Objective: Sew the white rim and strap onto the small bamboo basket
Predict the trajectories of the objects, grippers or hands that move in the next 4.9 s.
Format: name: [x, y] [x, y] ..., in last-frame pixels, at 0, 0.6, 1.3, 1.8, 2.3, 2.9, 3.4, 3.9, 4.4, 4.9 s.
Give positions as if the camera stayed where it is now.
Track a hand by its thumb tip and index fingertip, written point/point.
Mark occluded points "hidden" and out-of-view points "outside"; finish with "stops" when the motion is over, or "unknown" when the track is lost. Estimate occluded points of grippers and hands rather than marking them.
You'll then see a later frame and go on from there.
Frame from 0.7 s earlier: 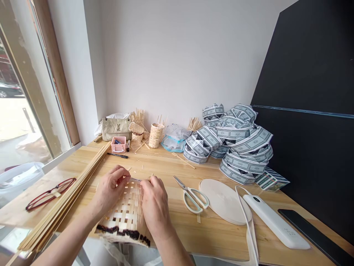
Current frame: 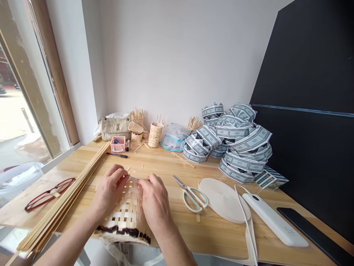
small woven bamboo basket with white rim: [125, 211] [125, 211] [126, 212] [126, 211] [127, 210] [128, 210] [125, 211] [124, 211] [121, 213] [122, 218]
needle with beige thread: [134, 178] [136, 177] [135, 173] [139, 175] [142, 175] [148, 172] [145, 172] [144, 172] [141, 171] [158, 173]
left hand: [126, 174]/[128, 178] [127, 175]/[129, 180] [129, 180]/[132, 188] [128, 180]/[130, 186] [129, 181]/[127, 186] [130, 179]/[127, 183] [130, 180]/[124, 181] [133, 169]/[134, 173] [142, 181]/[129, 183] [137, 184]/[126, 186]
right hand: [148, 187]/[139, 193] [146, 184]/[137, 187] [141, 180]/[134, 179] [141, 176]/[140, 178] [146, 174]/[146, 176] [151, 179]/[148, 178] [150, 180]/[145, 179] [147, 179]/[143, 179] [144, 178]/[140, 179] [162, 180]/[158, 181]

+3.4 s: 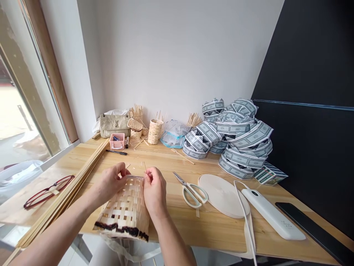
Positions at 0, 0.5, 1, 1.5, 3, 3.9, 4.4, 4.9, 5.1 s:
small woven bamboo basket with white rim: [124, 208] [123, 208] [120, 210] [121, 215] [133, 180] stops
white-handled scissors: [190, 190] [190, 190] [190, 190] [190, 190] [190, 190] [190, 189] [188, 187] [164, 224] [165, 222]
needle with beige thread: [144, 168] [143, 169] [140, 168] [157, 170] [169, 193] [147, 211] [138, 189] [126, 199] [125, 198]
left hand: [129, 177]/[123, 178] [131, 166]/[132, 170] [141, 178]/[127, 180] [136, 181]/[125, 183] [144, 217]/[149, 220] [150, 217]/[146, 226] [134, 210]/[133, 221] [115, 209]/[116, 214] [115, 208]/[115, 215]
right hand: [149, 177]/[144, 176] [146, 176]/[142, 176] [143, 175]/[139, 176] [162, 177]/[157, 178] [165, 199]/[165, 202] [194, 196]/[190, 195] [194, 195]/[188, 183] [163, 227]/[153, 215] [167, 225]/[157, 215]

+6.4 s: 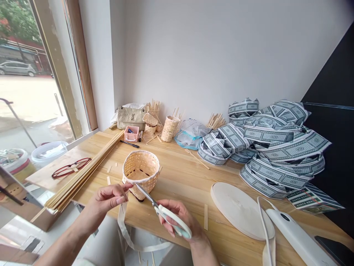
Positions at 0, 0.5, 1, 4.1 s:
white-handled scissors: [163, 211] [162, 211] [161, 211] [191, 188]
needle with beige thread: [133, 185] [133, 185] [132, 186] [92, 138]
left hand: [124, 197]/[121, 205] [124, 197]/[121, 205] [123, 197]/[120, 206] [97, 138]/[99, 142]
right hand: [166, 218]/[154, 206] [162, 215]/[153, 205] [162, 218]/[152, 204] [193, 192]/[193, 186]

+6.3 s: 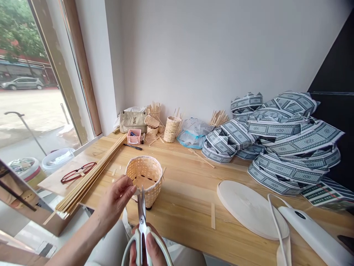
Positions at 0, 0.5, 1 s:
left hand: [137, 184]/[131, 196] [136, 189]/[132, 202] [129, 184]/[126, 195]

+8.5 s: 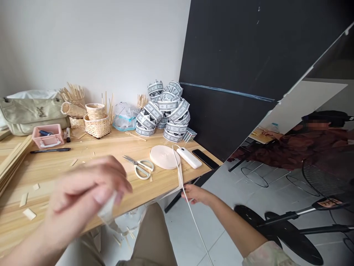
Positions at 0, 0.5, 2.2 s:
white fabric strap: [109, 213] [159, 205] [150, 173]
left hand: [121, 188]/[137, 197] [146, 199]/[149, 209] [175, 138]/[172, 141]
right hand: [181, 186]/[180, 186] [188, 184]/[189, 187] unknown

